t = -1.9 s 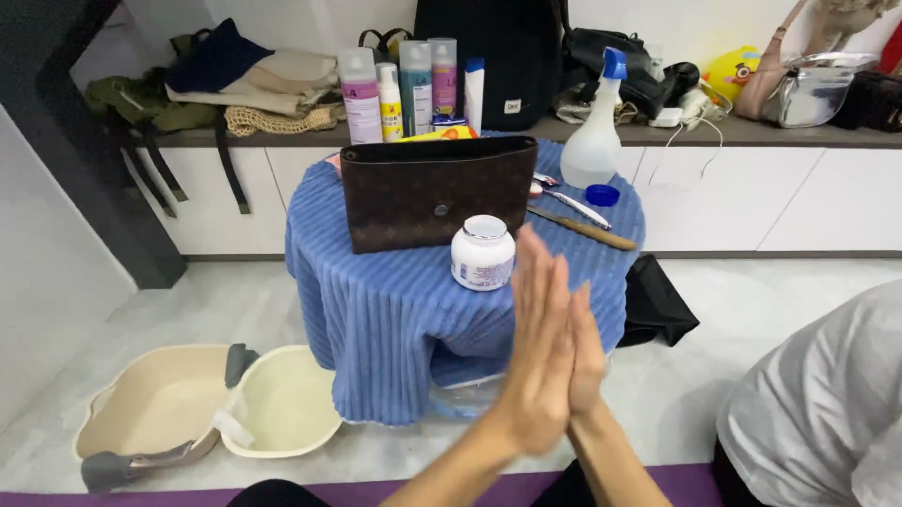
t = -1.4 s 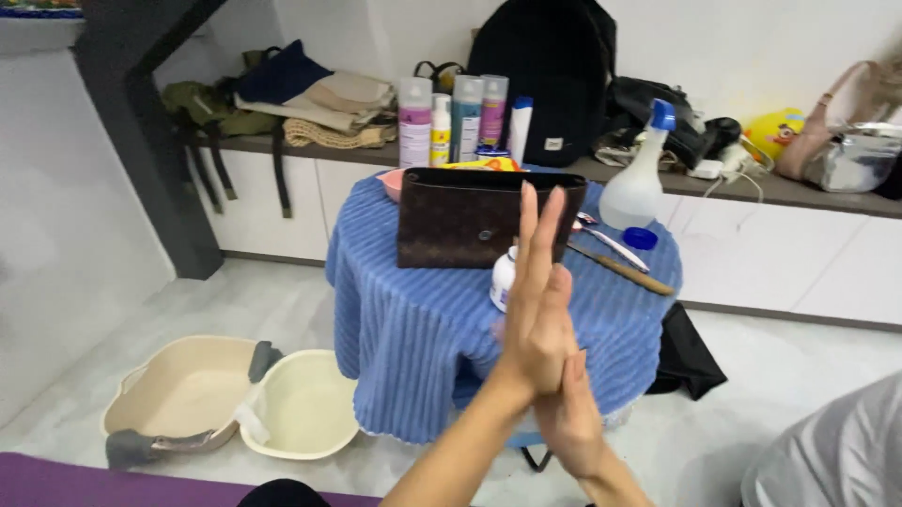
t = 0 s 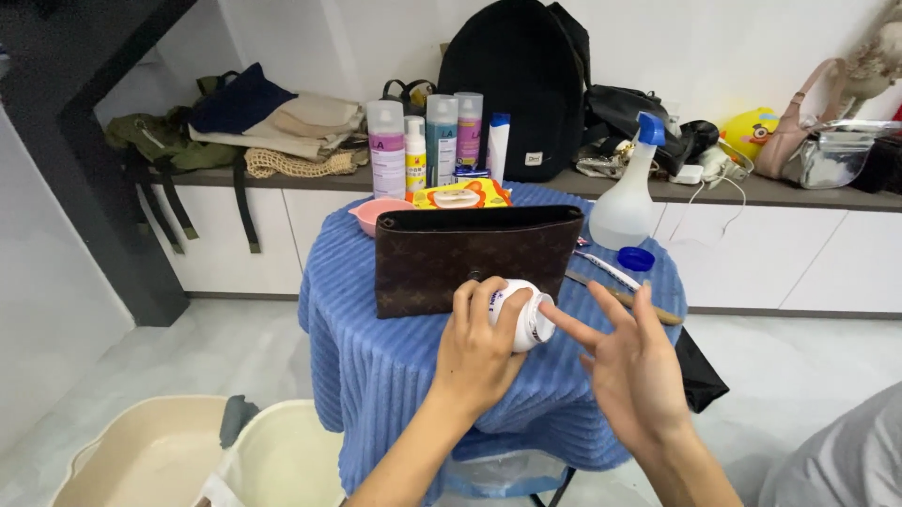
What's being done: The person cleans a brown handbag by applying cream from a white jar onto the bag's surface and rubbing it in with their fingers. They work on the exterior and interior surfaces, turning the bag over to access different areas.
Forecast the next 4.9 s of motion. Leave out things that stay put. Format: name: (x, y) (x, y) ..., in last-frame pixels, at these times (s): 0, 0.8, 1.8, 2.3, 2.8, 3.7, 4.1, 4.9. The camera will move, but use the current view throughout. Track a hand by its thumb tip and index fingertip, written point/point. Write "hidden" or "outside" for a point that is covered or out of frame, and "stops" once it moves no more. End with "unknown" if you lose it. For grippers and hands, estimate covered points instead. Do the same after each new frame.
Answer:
left hand: (519, 345)/(527, 290) (518, 338)/(535, 295) (534, 362)/(514, 280) (446, 263)/(414, 225) (470, 268)/(432, 253) (468, 268)/(435, 257) stops
right hand: (648, 286)/(588, 281) (645, 278)/(584, 288) (592, 306)/(616, 278) (575, 266)/(611, 208) (538, 272)/(567, 217) (508, 277)/(546, 213) (466, 297)/(515, 209) (466, 295)/(510, 213)

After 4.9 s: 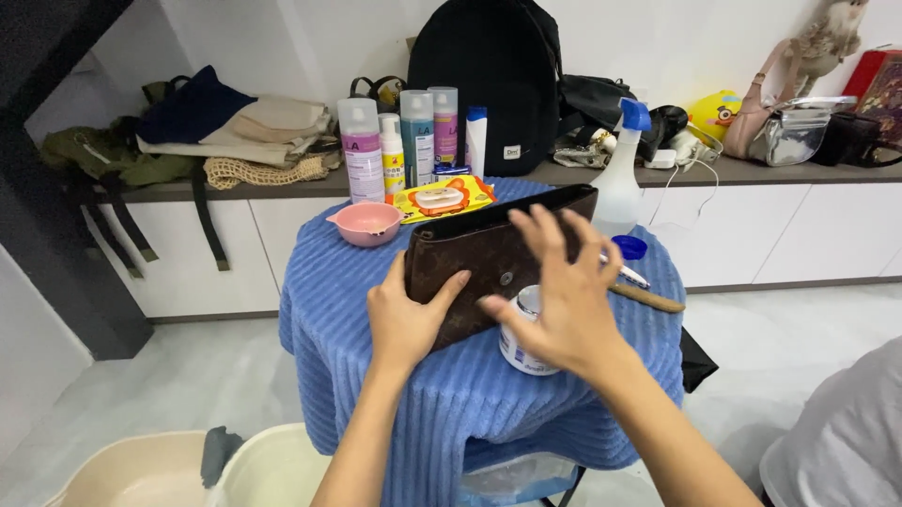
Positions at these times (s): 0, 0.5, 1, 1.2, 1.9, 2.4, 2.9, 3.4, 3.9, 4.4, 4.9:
right hand: (476, 303)/(517, 211) (488, 298)/(516, 205) (554, 216)/(550, 206) (548, 221)/(543, 207) (519, 220)/(519, 206) (510, 218)/(509, 206) (508, 224)/(506, 211) (484, 276)/(490, 208) (505, 265)/(519, 205) (519, 253)/(535, 216) (501, 255)/(522, 213)

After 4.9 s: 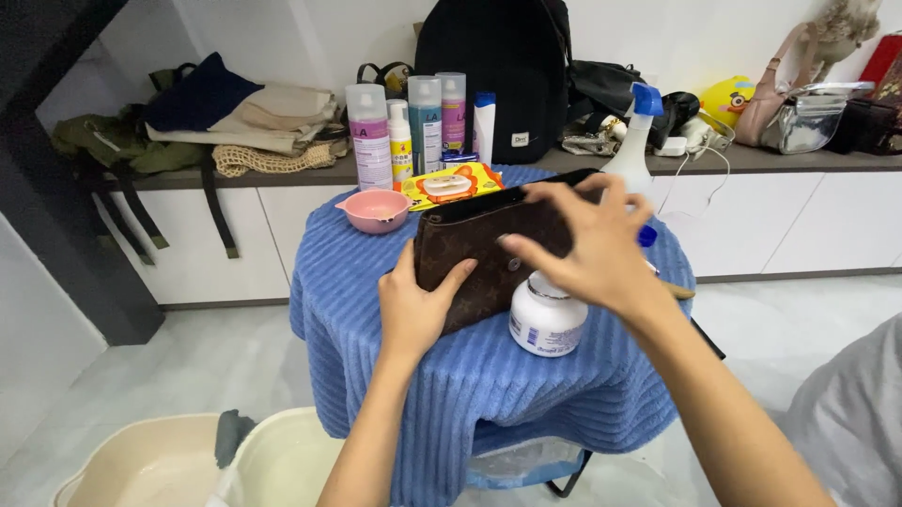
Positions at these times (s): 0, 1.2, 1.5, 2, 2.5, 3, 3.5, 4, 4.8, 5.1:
right hand: (508, 242)/(529, 200) (501, 269)/(544, 180) (502, 261)/(531, 189) (546, 222)/(572, 182) (531, 241)/(545, 197) (504, 262)/(518, 199) (556, 226)/(580, 234) (565, 223)/(573, 235) (559, 224)/(577, 179) (559, 231)/(568, 184)

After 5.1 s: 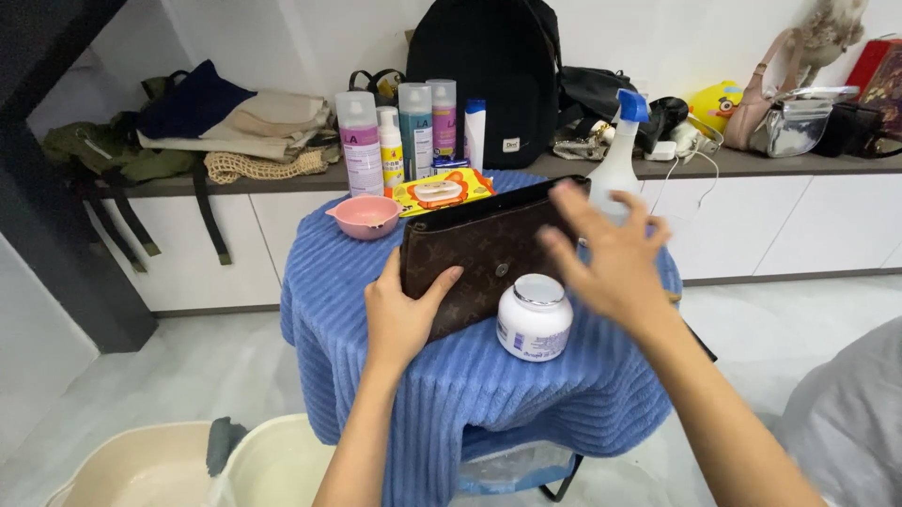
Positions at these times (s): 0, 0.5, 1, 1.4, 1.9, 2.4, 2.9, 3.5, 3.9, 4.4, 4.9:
right hand: (547, 236)/(555, 190) (592, 284)/(548, 308) (588, 249)/(542, 273) (555, 270)/(513, 267) (604, 252)/(518, 282) (584, 245)/(555, 186) (588, 241)/(573, 181) (560, 260)/(536, 200) (546, 256)/(523, 203) (551, 252)/(541, 196) (558, 231)/(565, 180)

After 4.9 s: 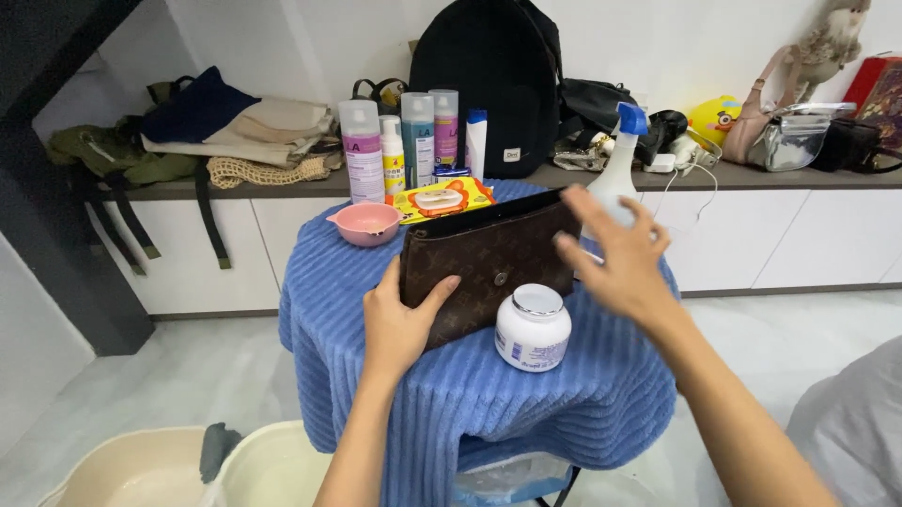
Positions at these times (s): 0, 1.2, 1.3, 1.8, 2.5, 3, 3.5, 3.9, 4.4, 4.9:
left hand: (458, 278)/(427, 261) (458, 278)/(425, 255) (460, 278)/(427, 254) (460, 282)/(436, 267) (466, 290)/(444, 279) stops
right hand: (559, 242)/(566, 191) (485, 302)/(490, 225) (491, 282)/(500, 214) (589, 266)/(564, 264) (567, 286)/(532, 288) (560, 300)/(537, 296) (577, 278)/(533, 287) (528, 334)/(552, 289) (537, 328)/(533, 299) (550, 313)/(534, 297)

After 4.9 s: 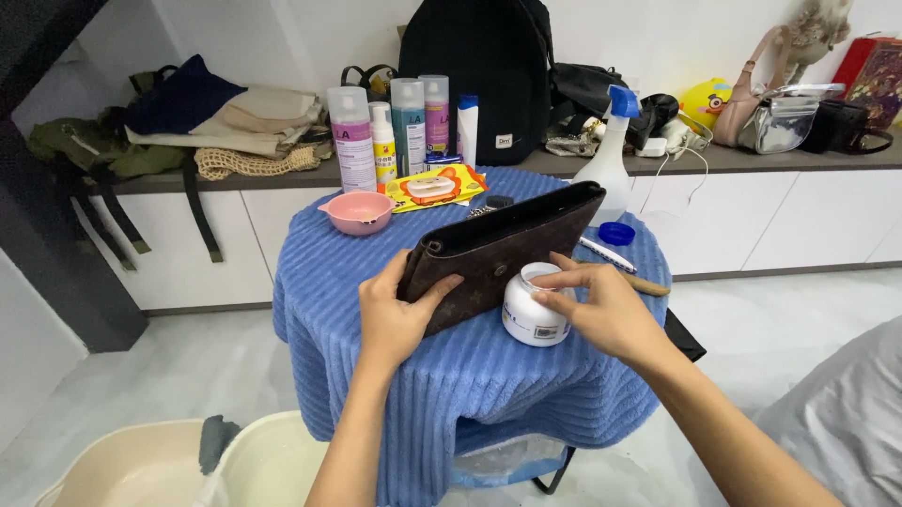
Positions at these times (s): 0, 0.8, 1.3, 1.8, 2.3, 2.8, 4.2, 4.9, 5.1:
right hand: (541, 298)/(525, 282) (569, 289)/(556, 265) (521, 273)/(504, 231) (505, 282)/(509, 227) (472, 298)/(477, 239) (439, 305)/(429, 247) (417, 335)/(441, 253) (425, 333)/(451, 246) (454, 295)/(481, 225)

